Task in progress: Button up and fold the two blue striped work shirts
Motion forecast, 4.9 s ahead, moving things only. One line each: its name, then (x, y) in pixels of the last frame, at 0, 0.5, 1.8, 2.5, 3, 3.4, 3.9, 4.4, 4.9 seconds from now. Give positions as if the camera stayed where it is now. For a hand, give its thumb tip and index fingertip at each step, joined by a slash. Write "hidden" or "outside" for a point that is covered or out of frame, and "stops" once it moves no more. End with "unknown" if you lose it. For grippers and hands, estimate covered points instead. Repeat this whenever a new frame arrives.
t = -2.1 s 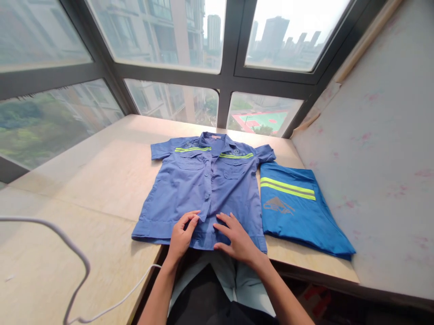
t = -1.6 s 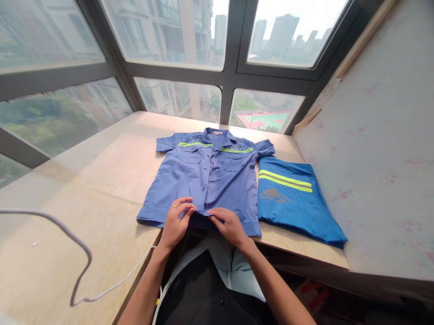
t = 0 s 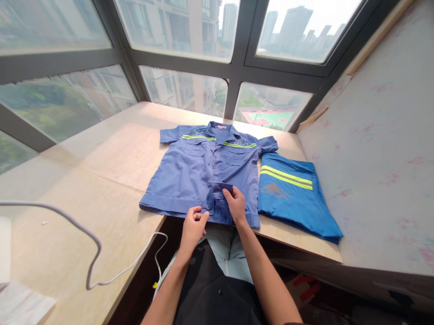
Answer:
left hand: (207, 210)/(203, 209) (208, 209)/(208, 207) (208, 208)/(213, 210) (206, 203)/(210, 204) stops
right hand: (225, 189)/(223, 192) (230, 188)/(231, 197) (262, 189)/(258, 187) (215, 201)/(213, 205) (217, 202)/(214, 204) (216, 203)/(216, 209) (220, 203)/(216, 210) (216, 206)/(215, 206) (217, 204)/(216, 207)

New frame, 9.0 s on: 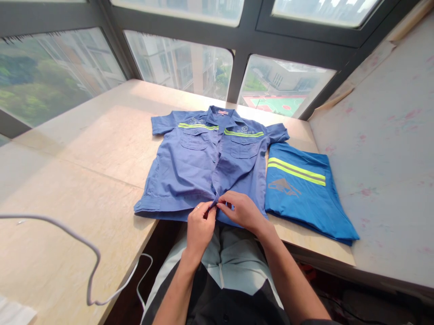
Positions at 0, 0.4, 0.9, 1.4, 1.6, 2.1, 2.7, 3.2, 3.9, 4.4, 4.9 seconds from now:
left hand: (214, 207)/(218, 207) (215, 205)/(212, 206) (212, 205)/(211, 207) (217, 209)/(215, 216) (215, 210)/(214, 218) (213, 209)/(213, 209) (197, 211)/(194, 208) (166, 209)/(174, 203) (148, 213)/(147, 198) (129, 215)/(136, 201) (181, 196)/(186, 191)
right hand: (219, 205)/(218, 207) (219, 202)/(219, 206) (220, 202)/(220, 206) (218, 202)/(221, 205) (220, 200)/(222, 204) (217, 207)/(212, 206) (221, 208)/(216, 204) (241, 229)/(233, 202) (252, 228)/(241, 215) (256, 228)/(248, 224) (233, 206)/(224, 197)

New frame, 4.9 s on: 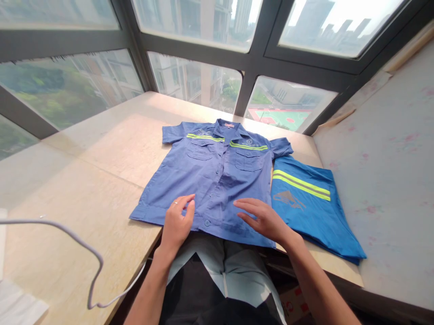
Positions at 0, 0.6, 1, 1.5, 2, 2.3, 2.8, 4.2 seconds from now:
left hand: (191, 201)/(195, 197) (208, 190)/(211, 197) (210, 195)/(213, 196) (210, 192)/(211, 193) (210, 192)/(213, 192) (213, 198)/(212, 192) (210, 197)/(212, 191) (211, 193)/(210, 190)
right hand: (240, 214)/(232, 205) (221, 195)/(218, 195) (219, 194)/(216, 196) (217, 191)/(213, 193) (217, 192)/(211, 193) (216, 192)/(211, 193) (215, 192)/(211, 194) (215, 198)/(216, 195)

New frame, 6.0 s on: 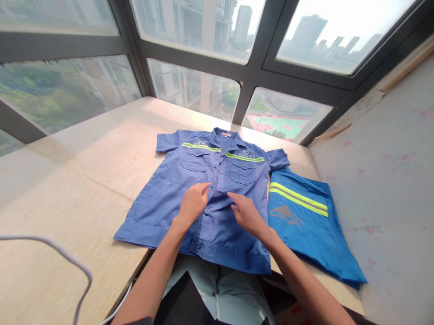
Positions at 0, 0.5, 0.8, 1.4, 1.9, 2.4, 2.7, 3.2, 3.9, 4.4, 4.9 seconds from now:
left hand: (206, 190)/(211, 185) (211, 188)/(214, 187) (211, 185)/(215, 186) (210, 184)/(213, 183) (211, 187)/(215, 183) (213, 183)/(212, 180) (214, 182)/(212, 181) (215, 181)/(211, 180) (211, 191)/(212, 184) stops
right hand: (233, 206)/(225, 194) (225, 189)/(210, 184) (222, 190)/(214, 190) (222, 186)/(218, 187) (216, 183)/(216, 185) (218, 184)/(213, 184) stops

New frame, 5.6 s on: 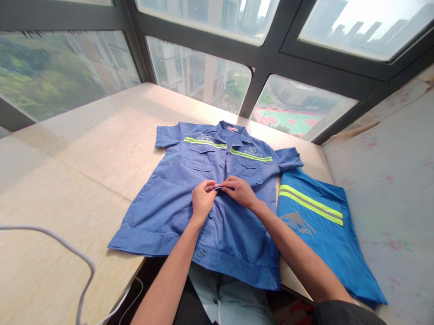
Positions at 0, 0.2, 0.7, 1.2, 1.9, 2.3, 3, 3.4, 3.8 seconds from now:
left hand: (217, 190)/(216, 184) (217, 190)/(217, 184) (216, 191)/(218, 185) (217, 190)/(217, 184) (216, 188)/(215, 182) (219, 186)/(217, 183) (215, 181)/(215, 187) stops

